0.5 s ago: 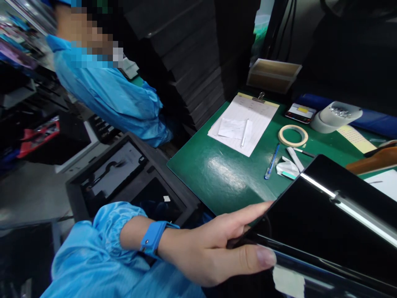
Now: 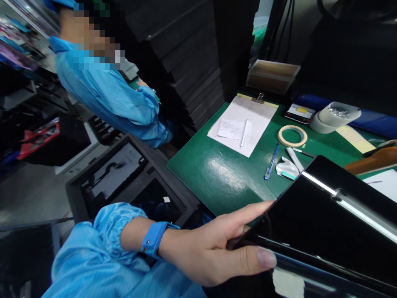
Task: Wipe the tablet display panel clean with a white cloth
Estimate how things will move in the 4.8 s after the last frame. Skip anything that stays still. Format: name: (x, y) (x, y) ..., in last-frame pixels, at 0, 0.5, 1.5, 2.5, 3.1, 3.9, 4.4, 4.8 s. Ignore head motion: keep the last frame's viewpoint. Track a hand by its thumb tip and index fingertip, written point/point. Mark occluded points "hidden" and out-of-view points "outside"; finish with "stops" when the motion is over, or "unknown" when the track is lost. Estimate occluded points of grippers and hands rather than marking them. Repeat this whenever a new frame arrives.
black tablet display panel: (332, 232) (292, 221) (262, 212) (264, 218) (279, 227) stops
white cloth: (287, 168) (287, 168) (287, 168) (286, 182) (248, 200) (252, 194) (271, 180) (257, 189)
clear protective film with tape tab: (323, 277) (302, 262) (249, 233) (252, 237) (269, 248) (268, 238) stops
left hand: (280, 265)/(307, 217) (269, 244)/(266, 205) (269, 218)/(267, 208) (254, 235)/(260, 216) (248, 238)/(262, 223) (247, 239)/(262, 221) (249, 238)/(270, 218) (248, 237)/(263, 216)

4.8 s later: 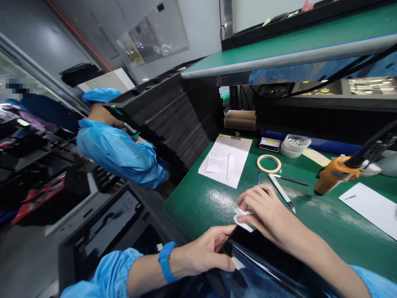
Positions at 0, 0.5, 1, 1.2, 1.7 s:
white cloth: (244, 220) (253, 203) (238, 233) (245, 218) (265, 193)
right hand: (238, 214)/(244, 214) (251, 196)/(255, 198) (238, 223)/(242, 230) (244, 207)/(243, 212) (267, 187)/(266, 191)

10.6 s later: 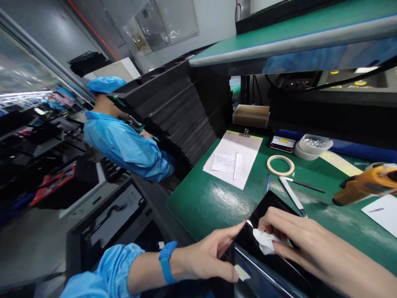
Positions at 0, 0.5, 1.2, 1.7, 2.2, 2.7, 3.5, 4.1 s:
black tablet display panel: (273, 263) (274, 263) (274, 252) (269, 248) (270, 252) (273, 261) (283, 260) (288, 255)
white cloth: (265, 241) (245, 234) (269, 221) (286, 250) (274, 220) (245, 234) (276, 193) (249, 234)
left hand: (255, 288)/(267, 230) outside/(263, 244) (253, 286)/(265, 220) (243, 285)/(260, 221) (242, 285)/(260, 220) (249, 292)/(266, 229) outside/(271, 221) outside/(269, 232)
right hand: (263, 236)/(270, 242) (244, 228)/(249, 233) (270, 216)/(274, 223) (278, 239)/(293, 248) (274, 213)/(278, 222) (249, 228)/(256, 242) (280, 192)/(284, 200) (254, 228)/(259, 246)

